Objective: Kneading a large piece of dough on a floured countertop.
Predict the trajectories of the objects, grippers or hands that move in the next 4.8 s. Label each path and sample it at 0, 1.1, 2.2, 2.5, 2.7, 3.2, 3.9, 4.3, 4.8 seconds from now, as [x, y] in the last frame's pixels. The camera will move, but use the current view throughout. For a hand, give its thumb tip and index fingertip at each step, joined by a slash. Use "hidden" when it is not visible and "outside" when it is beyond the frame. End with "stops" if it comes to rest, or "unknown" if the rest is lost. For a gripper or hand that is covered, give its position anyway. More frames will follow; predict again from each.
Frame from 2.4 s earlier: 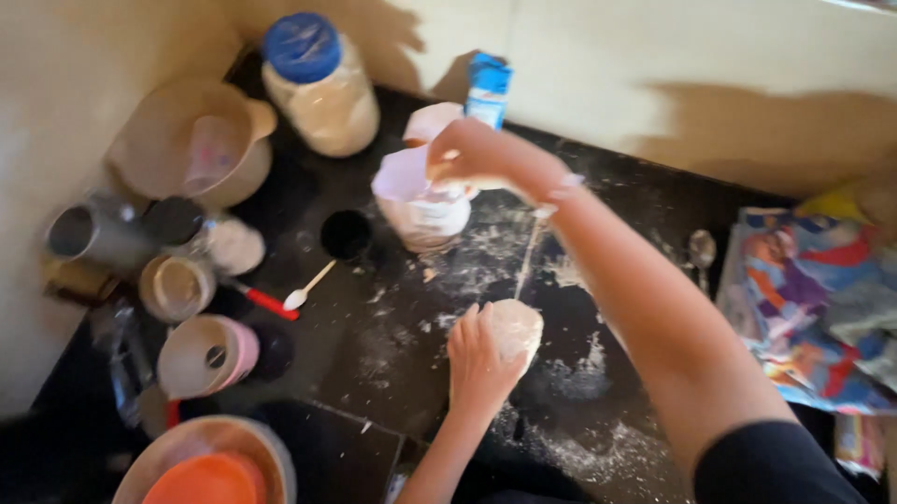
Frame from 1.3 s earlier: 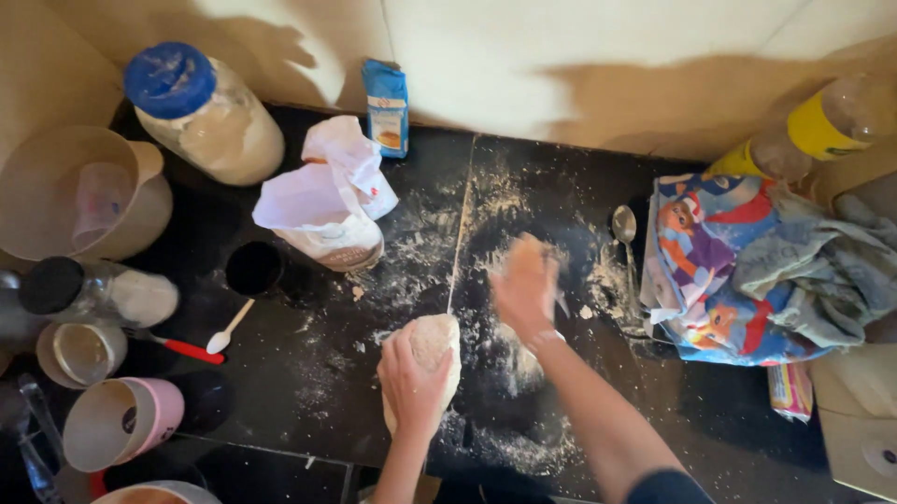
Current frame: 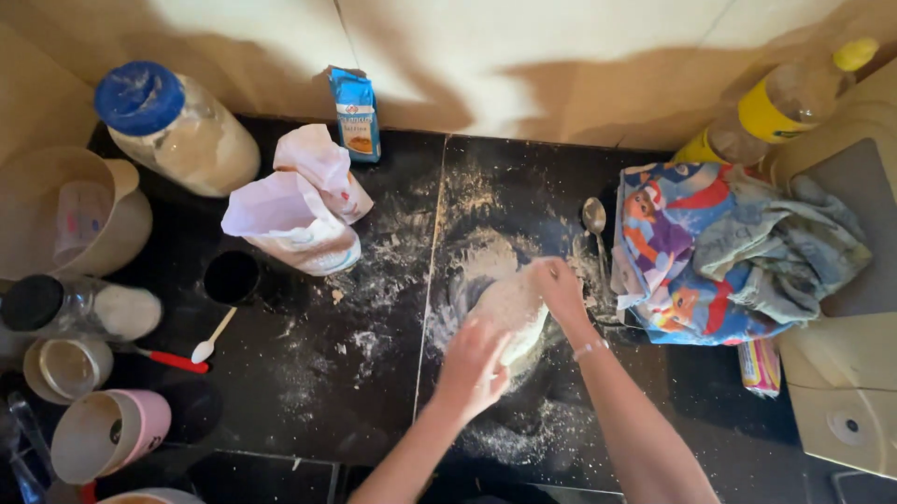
large piece of pale dough: [507, 319] [511, 312] [519, 302] [506, 299] [498, 281] [507, 307] [491, 280] [510, 302] [500, 292]
left hand: [498, 362]/[509, 332] [539, 389]/[538, 329] [548, 388]/[536, 356] [537, 391]/[532, 331] [535, 388]/[529, 323] [532, 391]/[529, 335] [524, 390]/[523, 326] [533, 390]/[529, 348] [533, 388]/[522, 327]
right hand: [534, 261]/[539, 262] [500, 282]/[506, 297] [492, 312]/[507, 313] [463, 275]/[479, 290] [457, 221]/[463, 237] [456, 288]/[486, 303] [433, 199]/[446, 214] [460, 310]/[492, 324] [466, 247]/[471, 265]

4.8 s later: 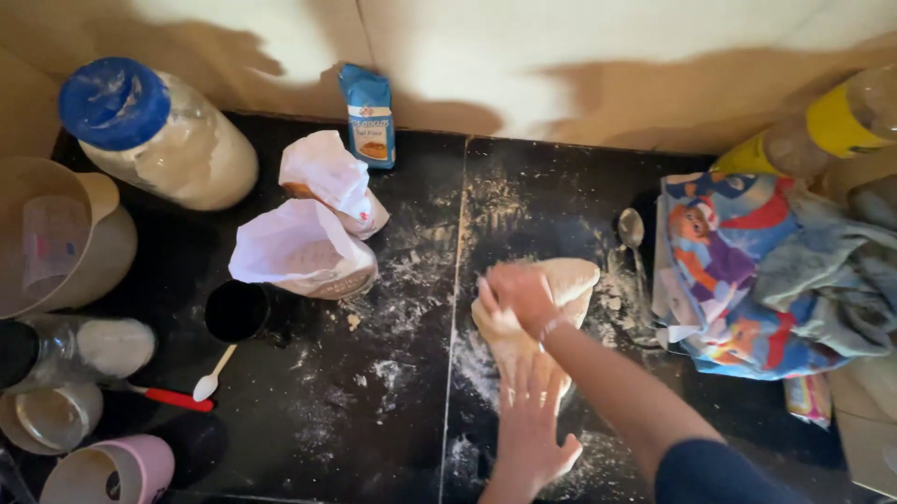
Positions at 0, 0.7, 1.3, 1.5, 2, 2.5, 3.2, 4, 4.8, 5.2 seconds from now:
large piece of pale dough: [533, 325] [561, 342] [518, 302] [529, 323] [546, 341] [530, 329] [567, 378] [539, 335] [535, 341] [536, 318]
left hand: [575, 435]/[560, 366] [578, 440]/[553, 386] [550, 423]/[529, 358] [548, 424]/[524, 368] [510, 432]/[512, 399] [504, 436]/[472, 384] [576, 404]/[553, 360] [551, 431]/[544, 397] [549, 437]/[545, 395] [550, 421]/[545, 394]
right hand: [493, 273]/[498, 292] [555, 360]/[555, 379] [460, 240]/[479, 260] [499, 293]/[503, 307] [522, 335]/[527, 354] [501, 321]/[503, 340] [557, 315]/[570, 352] [508, 200]/[522, 226] [528, 266]/[525, 275] [511, 177]/[516, 200]

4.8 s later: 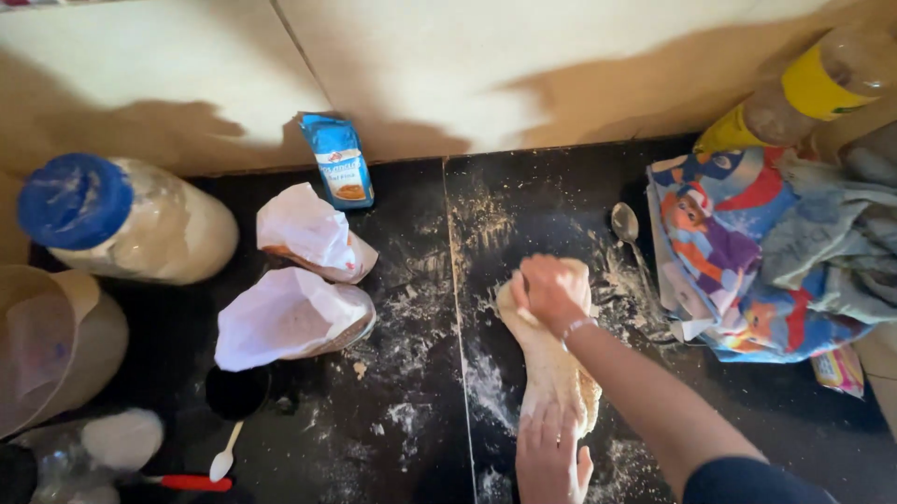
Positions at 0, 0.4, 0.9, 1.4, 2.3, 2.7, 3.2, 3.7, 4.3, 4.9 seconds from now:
large piece of pale dough: [552, 357] [549, 333] [560, 371] [549, 351] [560, 370] [549, 356] [537, 325] [567, 347] [533, 331] [562, 392]
left hand: [584, 454]/[572, 412] [582, 438]/[572, 410] [581, 438]/[570, 402] [577, 443]/[569, 401] [585, 442]/[570, 399] [574, 453]/[565, 405] [581, 453]/[561, 401] [580, 445]/[555, 396] [551, 464]/[534, 413] [534, 418]/[519, 387]
right hand: [531, 281]/[530, 291] [498, 193]/[508, 214] [520, 315]/[540, 326] [526, 292]/[525, 305] [502, 333]/[534, 338] [511, 330]/[524, 341] [485, 209]/[494, 229] [517, 367]/[546, 361] [480, 253]/[496, 272] [537, 452]/[537, 414]

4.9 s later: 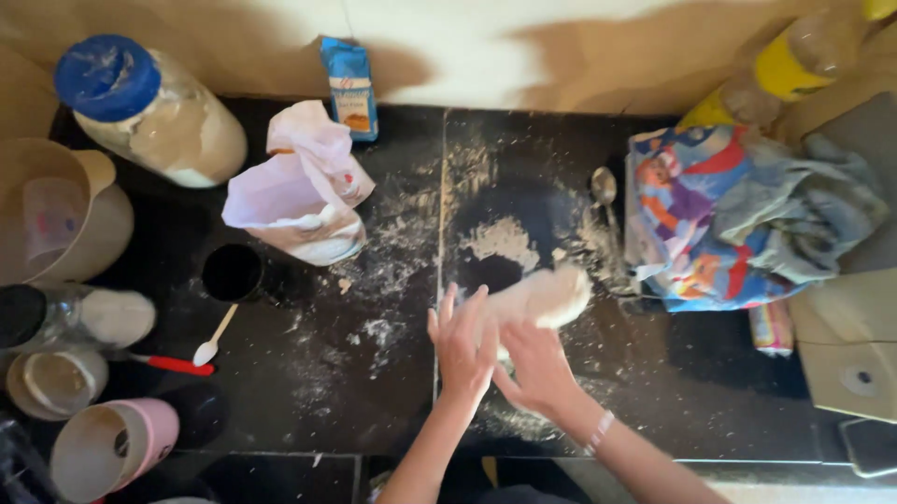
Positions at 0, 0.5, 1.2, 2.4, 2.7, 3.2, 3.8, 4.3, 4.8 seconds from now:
large piece of pale dough: [526, 307] [547, 305] [528, 344] [510, 297] [514, 312] [534, 336] [520, 256] [530, 329] [525, 276]
left hand: [497, 322]/[487, 294] [521, 280]/[507, 273] [531, 334]/[526, 339] [474, 266]/[456, 276] [528, 243]/[517, 272] [543, 326]/[535, 300] [521, 202]/[511, 215] [540, 314]/[531, 294] [536, 253]/[521, 236]
right hand: [496, 360]/[501, 330] [578, 258]/[566, 260] [548, 349]/[535, 338] [532, 283]/[543, 284] [546, 309]/[544, 302] [545, 347]/[540, 319] [531, 212]/[527, 209] [544, 315]/[529, 301] [549, 255]/[536, 245]

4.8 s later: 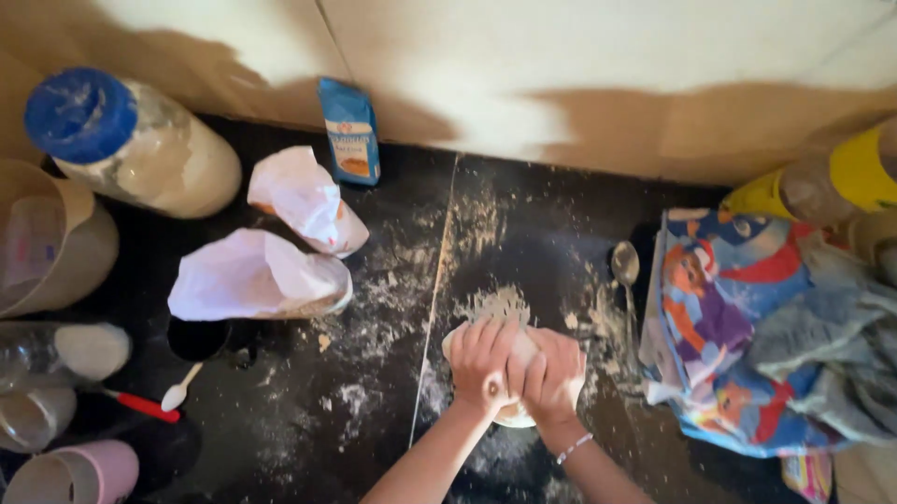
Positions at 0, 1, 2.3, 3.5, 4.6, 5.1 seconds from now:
large piece of pale dough: [513, 370] [520, 445] [541, 411] [509, 351] [525, 328] [509, 355]
left hand: [529, 344]/[515, 319] [526, 422]/[524, 394] [563, 362]/[537, 389] [549, 275]/[532, 305] [550, 288]/[535, 293] [535, 285]/[521, 295]
right hand: [542, 352]/[530, 335] [529, 439]/[528, 412] [583, 371]/[557, 352] [548, 321]/[543, 337] [577, 302]/[563, 291] [552, 352]/[556, 345]

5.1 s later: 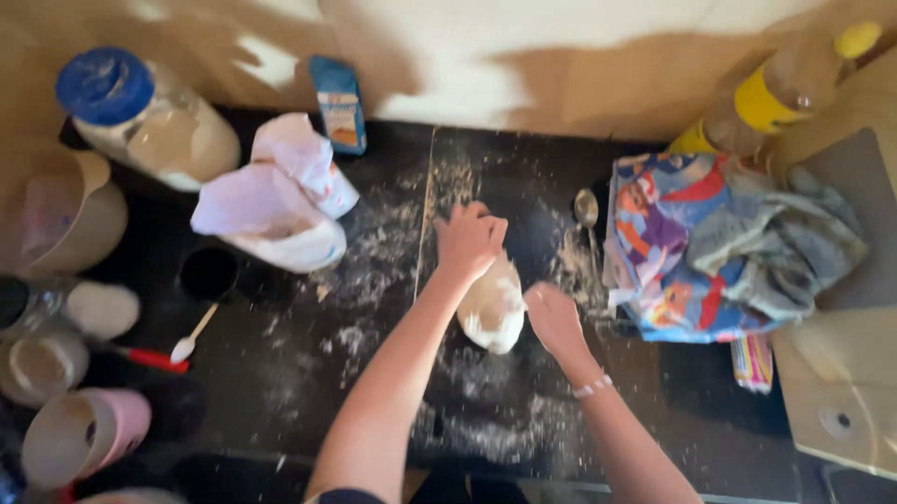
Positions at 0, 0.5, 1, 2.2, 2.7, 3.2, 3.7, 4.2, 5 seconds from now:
large piece of pale dough: [489, 297] [485, 370] [494, 309] [503, 314] [503, 262] [486, 389] [483, 308] [480, 301] [493, 334]
left hand: [507, 230]/[496, 245] [485, 315]/[490, 306] [487, 279]/[492, 267] [493, 296]/[498, 280] [504, 210]/[493, 220] [525, 408]/[511, 369] [509, 282]/[503, 266] [496, 264]/[495, 255] [527, 301]/[514, 315]
right hand: [527, 295]/[532, 294] [503, 369]/[499, 334] [511, 268]/[508, 255] [523, 301]/[527, 323] [519, 214]/[518, 224] [508, 411]/[517, 373] [508, 282]/[510, 258] [504, 273]/[503, 255] [487, 353]/[516, 323]

